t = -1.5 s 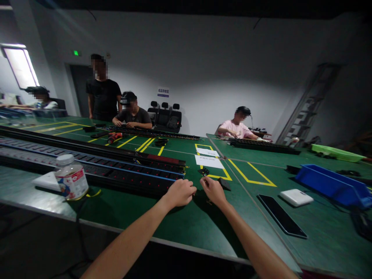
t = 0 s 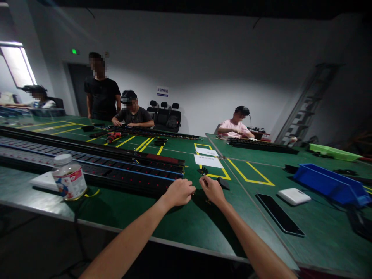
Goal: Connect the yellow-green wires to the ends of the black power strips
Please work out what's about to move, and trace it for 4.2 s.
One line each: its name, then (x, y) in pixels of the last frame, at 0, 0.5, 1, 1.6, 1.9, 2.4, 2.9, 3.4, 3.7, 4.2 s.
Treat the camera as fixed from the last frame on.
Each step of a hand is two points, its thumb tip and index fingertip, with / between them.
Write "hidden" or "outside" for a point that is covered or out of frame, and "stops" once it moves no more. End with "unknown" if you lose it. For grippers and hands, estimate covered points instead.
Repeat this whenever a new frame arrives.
black plastic end cap: (224, 184) (224, 184) (224, 184) (220, 183) (220, 187) (219, 193) stops
right hand: (201, 179)/(201, 184) (201, 179)/(201, 184) (202, 178)/(201, 182) (222, 177)/(223, 184) (230, 177)/(229, 177) (217, 180)/(224, 179) stops

